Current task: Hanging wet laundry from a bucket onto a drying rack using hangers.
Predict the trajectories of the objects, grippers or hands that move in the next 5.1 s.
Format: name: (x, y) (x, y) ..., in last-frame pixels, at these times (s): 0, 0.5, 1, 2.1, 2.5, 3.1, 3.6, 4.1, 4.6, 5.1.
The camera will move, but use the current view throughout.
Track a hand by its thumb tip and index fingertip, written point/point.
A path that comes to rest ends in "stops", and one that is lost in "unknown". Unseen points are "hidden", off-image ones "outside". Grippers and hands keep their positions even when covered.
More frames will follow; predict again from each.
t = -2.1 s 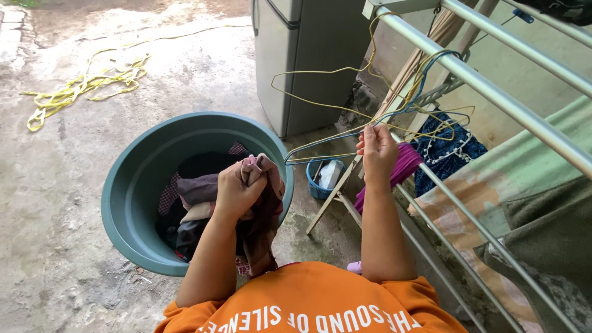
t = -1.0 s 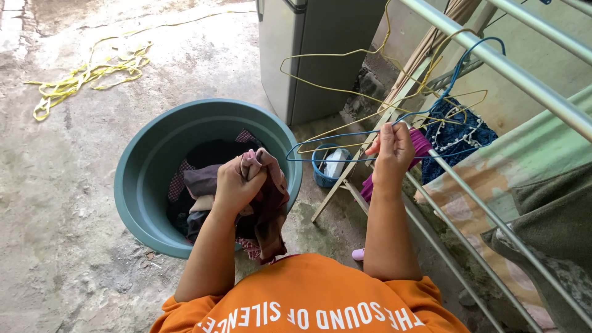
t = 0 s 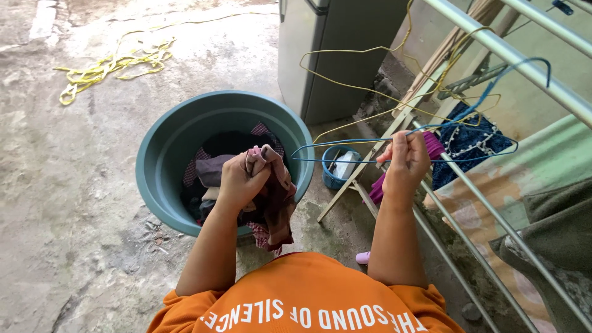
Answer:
blue wire hanger: (427, 137) (386, 161) (323, 163) (230, 130) (227, 133) (225, 161) (238, 164) (248, 164) (241, 188) (240, 185)
maroon and black collared shirt: (274, 192) (260, 196) (229, 193) (207, 187) (212, 181) (217, 177) (226, 182) (222, 177) (223, 176) (230, 178)
left hand: (269, 169)/(254, 175) (241, 169)/(230, 180) (193, 168)/(184, 181) (175, 159)/(173, 168) (164, 148)/(166, 157) (170, 145)/(173, 147) (196, 158)/(193, 167) (182, 164)/(184, 147) (204, 160)/(206, 149) (221, 178)/(212, 157)
right hand: (401, 134)/(393, 141) (359, 152)/(351, 159) (301, 162)/(292, 169) (235, 155)/(223, 147) (257, 163)/(243, 160) (262, 171)/(251, 175) (266, 151)/(254, 132) (290, 135)/(272, 149) (255, 157)/(252, 176) (261, 151)/(249, 163)

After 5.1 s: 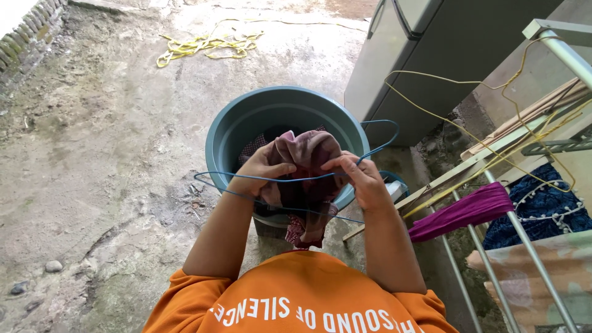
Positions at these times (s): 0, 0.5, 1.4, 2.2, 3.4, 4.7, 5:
blue wire hanger: (313, 183) (331, 170) (332, 172) (339, 169) (345, 167) (333, 158) (334, 157)
left hand: (297, 171)/(295, 150) (267, 159)/(269, 146) (240, 139)/(248, 129) (253, 127)/(245, 135) (311, 168)/(308, 156) (239, 144)/(245, 136) (264, 161)/(249, 140)
right hand: (344, 157)/(326, 165) (367, 146)/(350, 157) (365, 151)/(350, 159) (357, 155)/(343, 162) (337, 156)/(328, 162) (344, 160)/(341, 171) (348, 157)/(343, 171)

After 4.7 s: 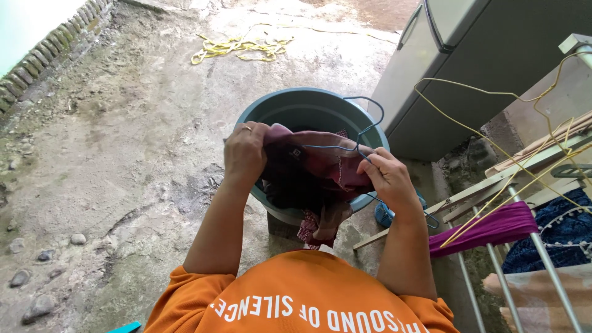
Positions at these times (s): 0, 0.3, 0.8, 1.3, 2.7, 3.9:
blue wire hanger: (352, 159) (353, 158) (349, 167) (343, 168) (344, 159) (341, 156)
left hand: (262, 137)/(269, 130) (284, 155)/(272, 134) (263, 138)/(257, 141) (283, 157)/(283, 151) (303, 164)/(300, 143) (319, 156)/(311, 150)
right hand: (363, 162)/(359, 173) (367, 160)/(361, 173) (362, 169)/(363, 186) (353, 171)/(359, 187) (357, 162)/(354, 177) (355, 154)/(354, 165)

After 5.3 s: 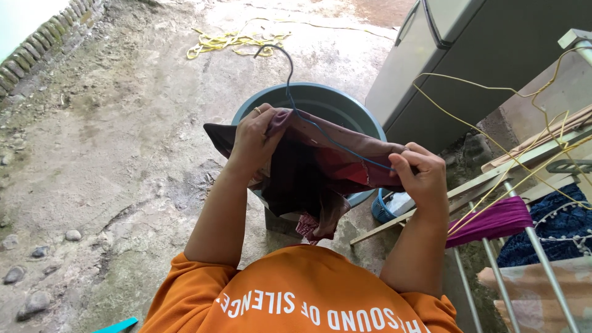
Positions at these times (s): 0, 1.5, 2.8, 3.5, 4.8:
left hand: (287, 126)/(284, 119) (275, 113)/(290, 86) (286, 103)/(297, 76) (303, 108)/(310, 83) (294, 110)/(306, 91)
right hand: (389, 156)/(391, 174) (393, 162)/(390, 150) (406, 161)/(402, 148) (412, 152)/(406, 141) (412, 146)/(408, 129)

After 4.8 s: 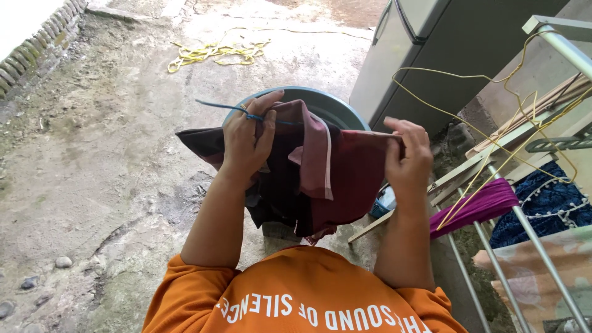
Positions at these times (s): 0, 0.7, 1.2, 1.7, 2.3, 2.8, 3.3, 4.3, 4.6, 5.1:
blue wire hanger: (276, 128) (267, 128) (270, 138) (284, 138) (316, 116) (345, 117) (342, 124) (356, 119) (356, 136) (366, 121)
maroon and black collared shirt: (303, 171) (300, 171) (303, 174) (303, 176) (314, 165) (318, 165) (314, 167) (319, 166) stops
left hand: (273, 113)/(284, 93) (253, 111)/(265, 90) (268, 131)/(285, 120) (279, 125)/(292, 109) (313, 141)/(298, 102) (264, 118)/(268, 111) (249, 106)/(258, 102) (219, 96)/(221, 95) (222, 95)/(222, 95) (251, 134)/(250, 117)
right hand: (392, 139)/(387, 123) (388, 148)/(387, 147) (400, 134)/(401, 137) (343, 155)/(349, 134) (370, 137)/(373, 134) (388, 134)/(392, 133) (388, 141)/(391, 138) (400, 144)/(403, 142) (401, 150)/(401, 148) (407, 143)/(408, 143)

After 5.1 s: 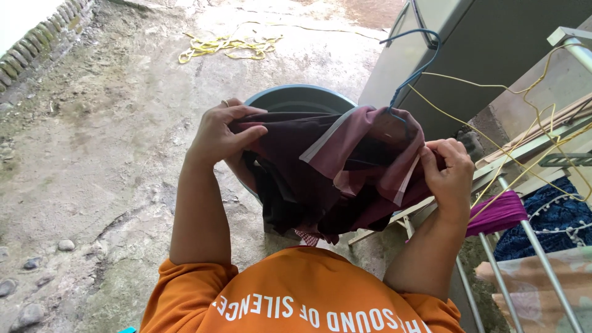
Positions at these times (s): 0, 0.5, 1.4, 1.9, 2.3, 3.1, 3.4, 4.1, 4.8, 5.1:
blue wire hanger: (381, 125) (370, 130) (365, 131) (374, 132) (374, 126) (382, 119) (361, 131) (365, 123) (356, 136) (342, 131)
maroon and black collared shirt: (333, 171) (331, 176) (330, 177) (333, 177) (330, 172) (326, 166) (324, 178) (330, 178) (326, 180) (322, 180)
left hand: (264, 132)/(264, 114) (279, 135)/(279, 131) (284, 144)/(281, 143) (257, 136)/(263, 127) (237, 145)/(248, 128) (235, 146)/(231, 126) (273, 142)/(269, 131) (287, 145)/(289, 139) (304, 144)/(296, 134) (306, 136)/(304, 130)
right hand: (421, 150)/(422, 150) (411, 153)/(414, 152) (406, 153)/(409, 152) (414, 152)/(417, 152) (414, 150)/(419, 149) (418, 145)/(421, 147) (402, 151)/(405, 149) (385, 140)/(388, 140) (381, 141)/(378, 142) (371, 140)/(368, 136)

